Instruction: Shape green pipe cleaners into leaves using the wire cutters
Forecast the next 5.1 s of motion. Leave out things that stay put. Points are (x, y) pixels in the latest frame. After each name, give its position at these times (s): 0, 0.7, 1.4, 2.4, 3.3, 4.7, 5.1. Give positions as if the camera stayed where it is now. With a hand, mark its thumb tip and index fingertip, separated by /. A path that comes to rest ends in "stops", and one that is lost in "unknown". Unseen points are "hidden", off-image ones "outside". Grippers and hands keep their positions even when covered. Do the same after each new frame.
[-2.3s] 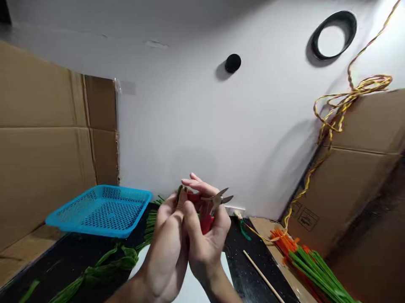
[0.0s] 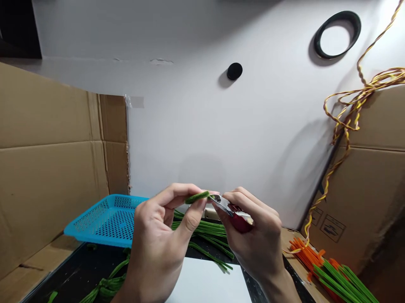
short folded green pipe cleaner: (198, 197) (199, 200) (199, 198) (197, 197) (200, 202) (189, 187) (185, 187)
left hand: (211, 197)/(205, 200) (210, 196)/(204, 202) (210, 197)/(204, 200) (207, 198)/(204, 199) (209, 201)/(207, 203) (197, 188)/(193, 190) (192, 181)/(190, 195)
right hand: (221, 206)/(221, 213) (219, 206)/(220, 217) (217, 211)/(227, 226) (220, 213)/(233, 229) (219, 214)/(234, 231) (225, 207)/(225, 214) (224, 217)/(223, 223)

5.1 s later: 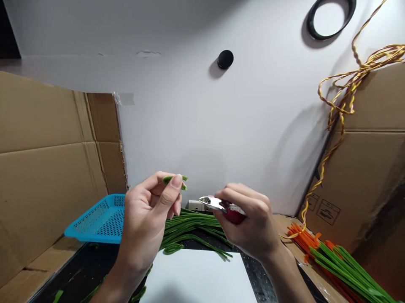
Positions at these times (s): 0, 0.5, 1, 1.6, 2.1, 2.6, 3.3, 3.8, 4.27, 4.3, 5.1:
red-handled wire cutters: (227, 208) (205, 227) (180, 266) (176, 265) (166, 272) (166, 273) (173, 277) stops
short folded green pipe cleaner: (176, 181) (166, 176) (201, 200) (204, 206) (197, 196) (195, 192) (200, 192) (206, 201) stops
left hand: (182, 174)/(183, 188) (176, 168)/(174, 186) (209, 198)/(210, 214) (207, 200)/(206, 209) (203, 187)/(199, 195) (206, 188)/(200, 195) (206, 194)/(204, 192) (211, 200)/(210, 202) (208, 193)/(209, 196) (208, 192)/(209, 195) (208, 196)/(204, 201)
right hand: (219, 207)/(217, 213) (204, 223)/(202, 232) (185, 271)/(180, 271) (169, 291)/(174, 274) (172, 291)/(170, 273) (169, 290)/(166, 267) (215, 200)/(210, 183) (214, 203)/(214, 205) (211, 197)/(213, 202) (211, 197)/(213, 201) (211, 201)/(210, 205)

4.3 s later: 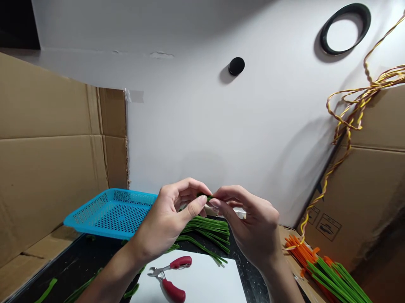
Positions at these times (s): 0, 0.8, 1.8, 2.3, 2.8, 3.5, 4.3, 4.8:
short folded green pipe cleaner: (208, 198) (208, 200) (204, 198) (201, 193) (207, 212) (210, 208) (209, 202) (202, 198)
left hand: (211, 194)/(211, 197) (211, 198)/(206, 203) (210, 198)/(208, 204) (209, 193)/(208, 203) (216, 217)/(203, 236) (215, 202)/(206, 219) (214, 205)/(212, 212) (206, 199)/(205, 206)
right hand: (214, 199)/(215, 204) (212, 204)/(211, 207) (212, 200)/(213, 209) (214, 200)/(213, 189) (213, 211)/(206, 216) (217, 204)/(218, 212) (215, 205)/(220, 209) (206, 201)/(212, 207)

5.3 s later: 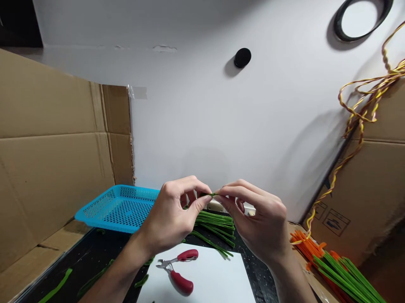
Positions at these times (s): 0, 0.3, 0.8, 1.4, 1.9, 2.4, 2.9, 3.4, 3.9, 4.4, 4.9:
short folded green pipe cleaner: (210, 194) (211, 200) (215, 195) (207, 189) (210, 190) (215, 198) (213, 189) (213, 200) (209, 203) (222, 205) (232, 218)
left hand: (210, 195)/(213, 202) (204, 199)/(211, 208) (203, 197)/(213, 197) (211, 187)/(207, 197) (209, 193)/(212, 198) (207, 198)/(215, 203) (211, 186)/(207, 198) (218, 196)/(211, 206) (220, 206)/(210, 211) (212, 221)/(227, 230) (225, 221)/(228, 228)
right hand: (220, 193)/(219, 202) (217, 199)/(219, 206) (213, 196)/(218, 201) (226, 197)/(211, 198) (217, 190)/(214, 198) (217, 200)/(222, 206) (226, 199)/(224, 191) (229, 202)/(220, 203) (229, 206)/(217, 210) (225, 217)/(228, 223) (236, 226)/(236, 218)

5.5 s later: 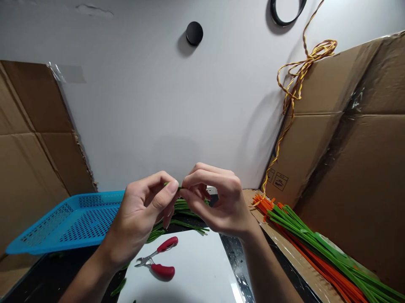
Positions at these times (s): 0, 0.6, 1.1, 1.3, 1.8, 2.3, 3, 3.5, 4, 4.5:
short folded green pipe cleaner: (175, 186) (173, 190) (177, 185) (179, 184) (183, 180) (172, 176) (168, 177) (171, 179) (164, 173) (167, 176)
left hand: (179, 180)/(176, 202) (167, 190)/(170, 204) (166, 194)/(173, 206) (168, 195)/(177, 202) (172, 188)/(174, 189) (159, 177)/(169, 192) (159, 170)/(167, 191) (163, 176)/(169, 195) (158, 162)/(159, 187) (162, 163)/(163, 188)
right hand: (183, 193)/(185, 201) (172, 195)/(181, 205) (165, 197)/(177, 202) (168, 186)/(179, 199) (191, 178)/(196, 193) (186, 182)/(183, 191) (179, 178)/(175, 186) (175, 175)/(174, 187) (167, 171)/(166, 184) (174, 178)/(172, 178)

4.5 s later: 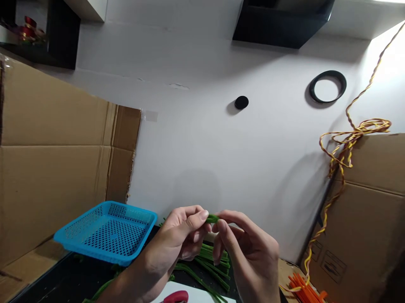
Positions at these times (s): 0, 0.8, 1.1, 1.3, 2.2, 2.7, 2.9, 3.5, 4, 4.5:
short folded green pipe cleaner: (212, 219) (219, 222) (215, 224) (213, 221) (213, 228) (221, 228) (219, 233) (222, 228) (214, 220) hidden
left hand: (212, 207)/(205, 230) (217, 220)/(216, 245) (216, 227)/(210, 249) (215, 223)/(207, 246) (214, 230)/(200, 255) (208, 229)/(218, 231) (215, 237)/(220, 236) (216, 218)/(212, 241) (216, 216)/(213, 239) (184, 193)/(184, 206)
right hand: (218, 224)/(214, 222) (225, 230)/(222, 225) (217, 231)/(213, 229) (218, 224)/(216, 219) (218, 225)/(216, 240) (221, 220)/(224, 242) (217, 222)/(224, 246) (229, 231)/(227, 237) (221, 219)/(217, 224) (209, 231)/(222, 256)

